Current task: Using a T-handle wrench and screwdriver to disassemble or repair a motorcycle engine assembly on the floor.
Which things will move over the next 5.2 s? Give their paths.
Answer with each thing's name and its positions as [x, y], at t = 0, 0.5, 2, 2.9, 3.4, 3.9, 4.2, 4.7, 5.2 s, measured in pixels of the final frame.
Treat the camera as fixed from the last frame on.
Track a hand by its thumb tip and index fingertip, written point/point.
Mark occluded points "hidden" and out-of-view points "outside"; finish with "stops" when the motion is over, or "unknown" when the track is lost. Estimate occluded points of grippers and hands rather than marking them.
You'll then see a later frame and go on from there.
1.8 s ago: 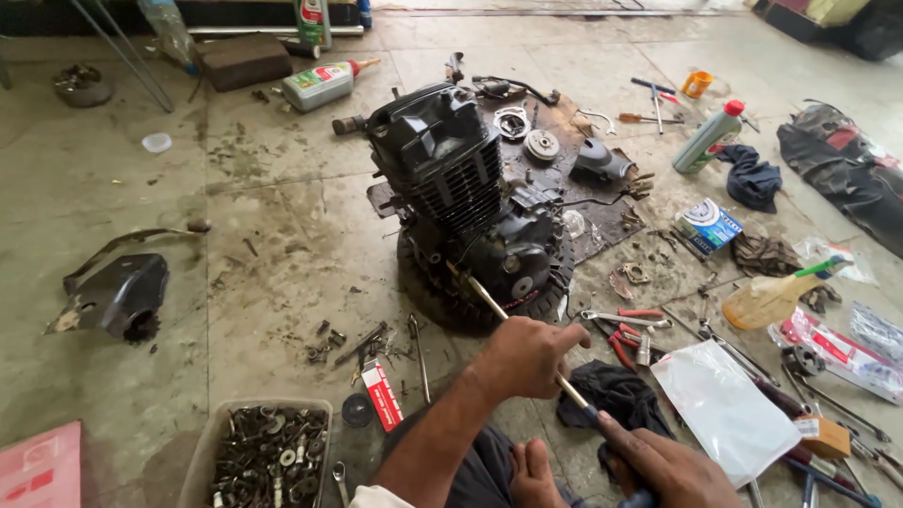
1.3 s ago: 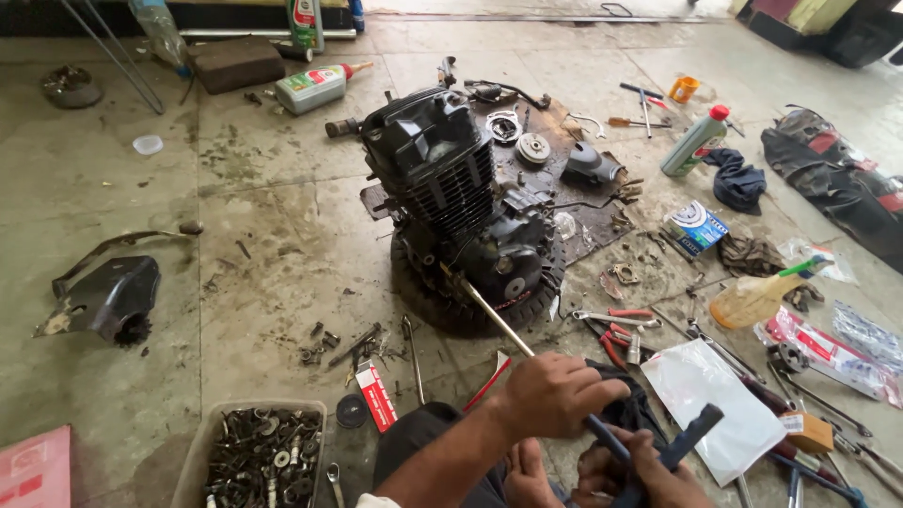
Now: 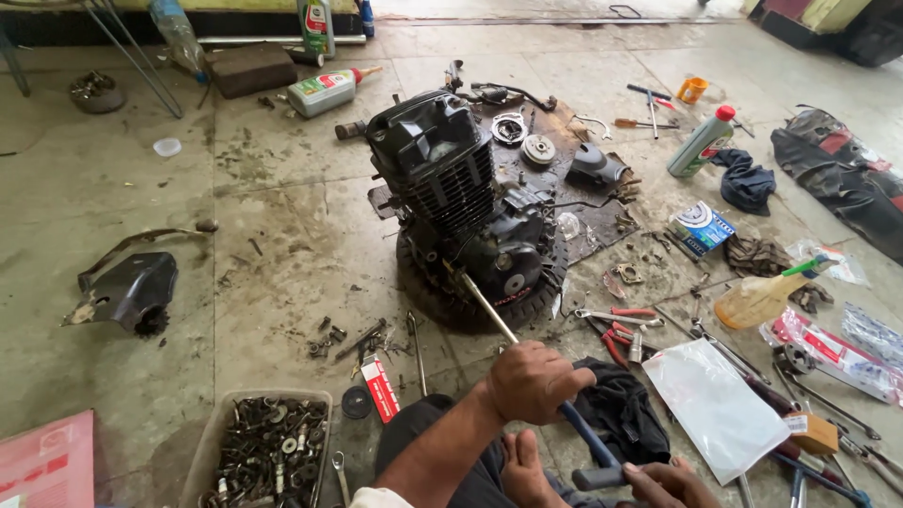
left hand: [580, 388]/[584, 376] [585, 375]/[588, 360] [572, 373]/[577, 362] [576, 386]/[582, 376] [568, 367]/[572, 348] [562, 354]/[572, 342] [559, 347]/[570, 338] [549, 348]/[559, 327] [553, 349]/[564, 339]
right hand: [639, 491]/[635, 472] [632, 472]/[627, 443] [656, 492]/[664, 491] [671, 469]/[681, 453] [630, 472]/[619, 459] [637, 473]/[651, 434] [607, 476]/[616, 414] [567, 470]/[579, 458] [595, 438]/[577, 417]

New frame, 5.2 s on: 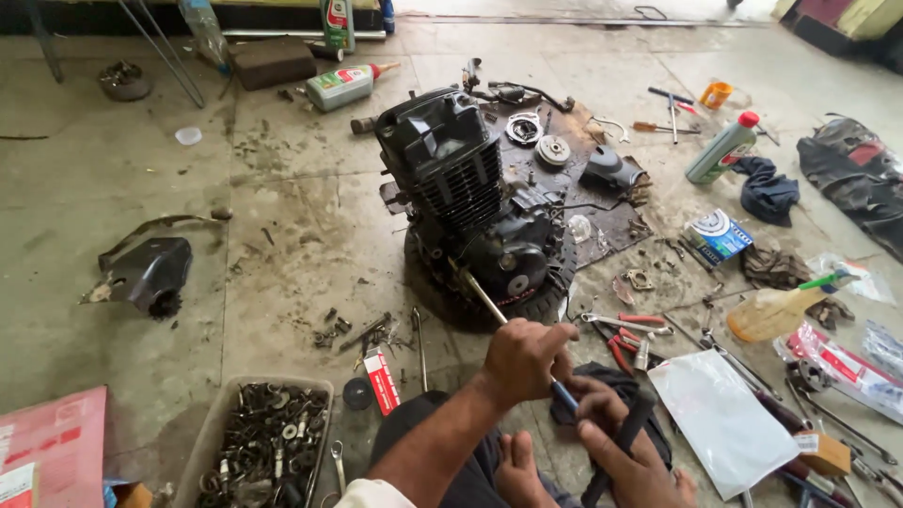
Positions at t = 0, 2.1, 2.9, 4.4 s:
blue T-handle socket wrench: [545, 373] [558, 388] [557, 385] [546, 388]
left hand: [560, 350]/[572, 340] [582, 385]/[592, 372] [597, 403]/[610, 393] [576, 376]/[583, 365]
right hand: [599, 441]/[582, 419] outside [656, 496]/[691, 479] outside/[647, 497]

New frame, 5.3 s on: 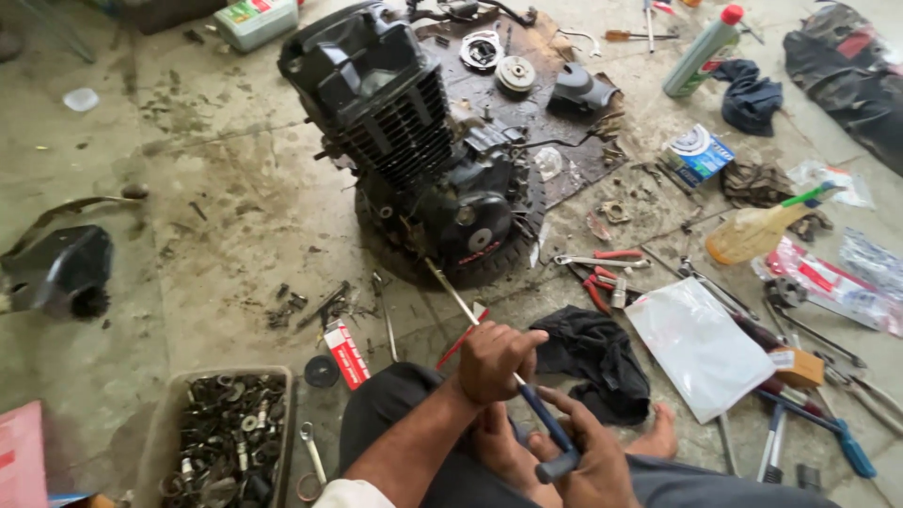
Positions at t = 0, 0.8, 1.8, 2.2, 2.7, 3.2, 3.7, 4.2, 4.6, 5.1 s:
blue T-handle socket wrench: [502, 358] [492, 369] [524, 361] [521, 358] [521, 361] [538, 363] [548, 348] [568, 327] [567, 334] [563, 335]
left hand: [531, 347]/[538, 333] [470, 314]/[441, 298] [446, 267]/[454, 265] [447, 269]/[457, 266] [459, 276]/[468, 271] [461, 278]/[474, 275] [460, 259]/[470, 255] [462, 247]/[469, 235] [477, 250]/[474, 238] [483, 253]/[483, 241]
right hand: [529, 444]/[537, 393] [524, 444]/[531, 416] [580, 446]/[555, 390] [556, 436]/[555, 396] [559, 440]/[558, 411] [576, 436]/[574, 401] [593, 413]/[589, 384] [614, 400]/[612, 372] [611, 403]/[612, 373] [608, 406]/[606, 371]

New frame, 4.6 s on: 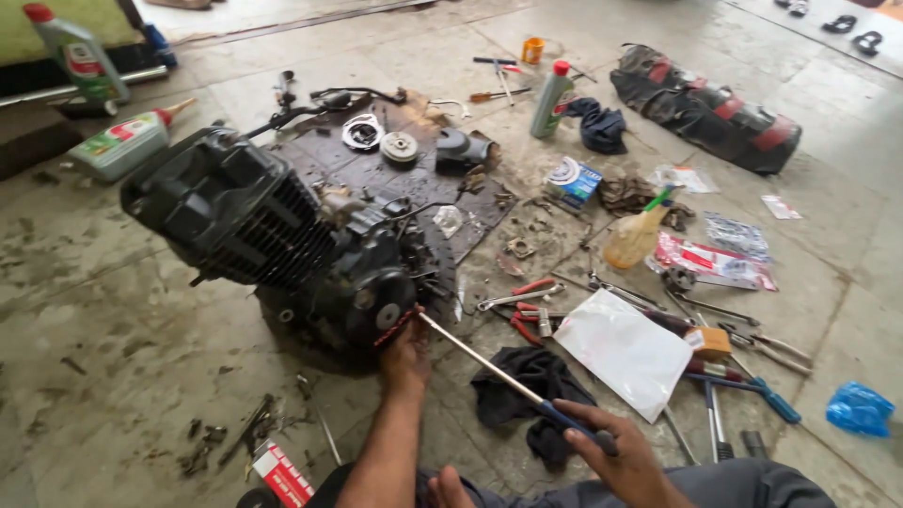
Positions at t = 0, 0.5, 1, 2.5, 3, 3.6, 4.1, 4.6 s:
blue T-handle socket wrench: [508, 380] [506, 381] [509, 371] outside [890, 465] [854, 411] hidden hidden
left hand: [408, 319]/[402, 308] [414, 321]/[410, 308] [438, 325]/[449, 312] unknown
right hand: [567, 436]/[560, 405] [567, 440]/[555, 404] [571, 406]/[555, 398] [588, 429]/[584, 406] unknown

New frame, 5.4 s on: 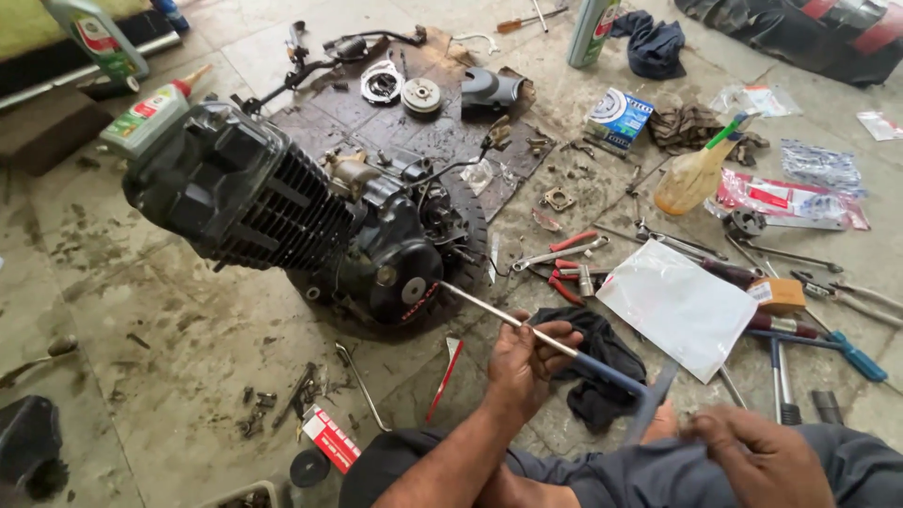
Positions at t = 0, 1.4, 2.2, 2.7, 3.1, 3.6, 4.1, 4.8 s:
left hand: [522, 323]/[527, 315] [559, 360]/[568, 360] [536, 334]/[546, 331] [521, 334]/[528, 327] [513, 333]/[524, 327] [577, 369]/[559, 337] [620, 343]/[596, 366] [592, 320]/[584, 340]
right hand: [706, 419]/[701, 443] [691, 421]/[692, 419] [700, 414]/[686, 457] [675, 429]/[671, 398] [674, 427]/[691, 369] [630, 352]/[602, 331] [673, 390]/[669, 353] [642, 412]/[654, 384]

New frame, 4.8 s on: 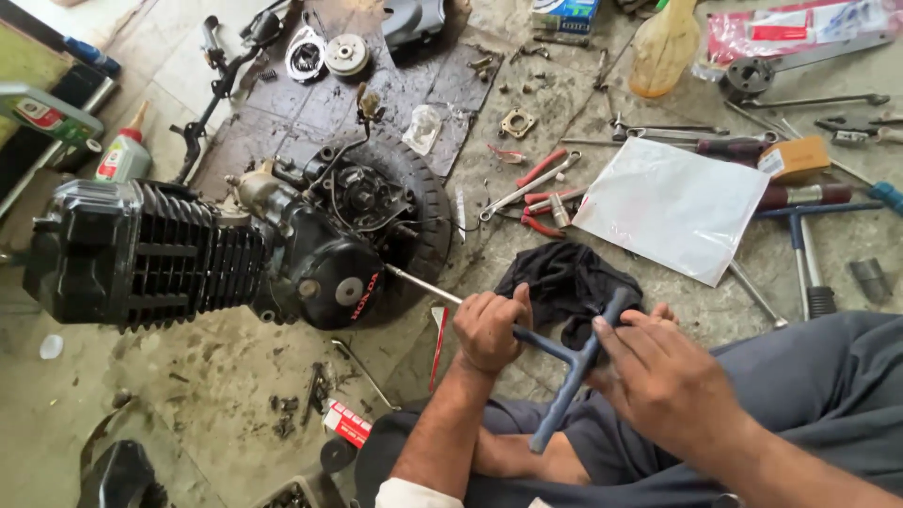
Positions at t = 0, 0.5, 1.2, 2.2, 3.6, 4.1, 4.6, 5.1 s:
left hand: [525, 281]/[516, 309] [505, 284]/[501, 289] [485, 275]/[481, 274] [523, 296]/[520, 289] [504, 272]/[503, 268] [495, 275]/[495, 269] [532, 294]/[526, 288] [522, 288]/[519, 287]
right hand: [591, 371]/[606, 335] [618, 359]/[622, 334] [595, 376]/[590, 339] [641, 328]/[625, 347] [610, 357]/[612, 329] [610, 374]/[622, 324] [613, 347]/[618, 349] [663, 337]/[645, 325]

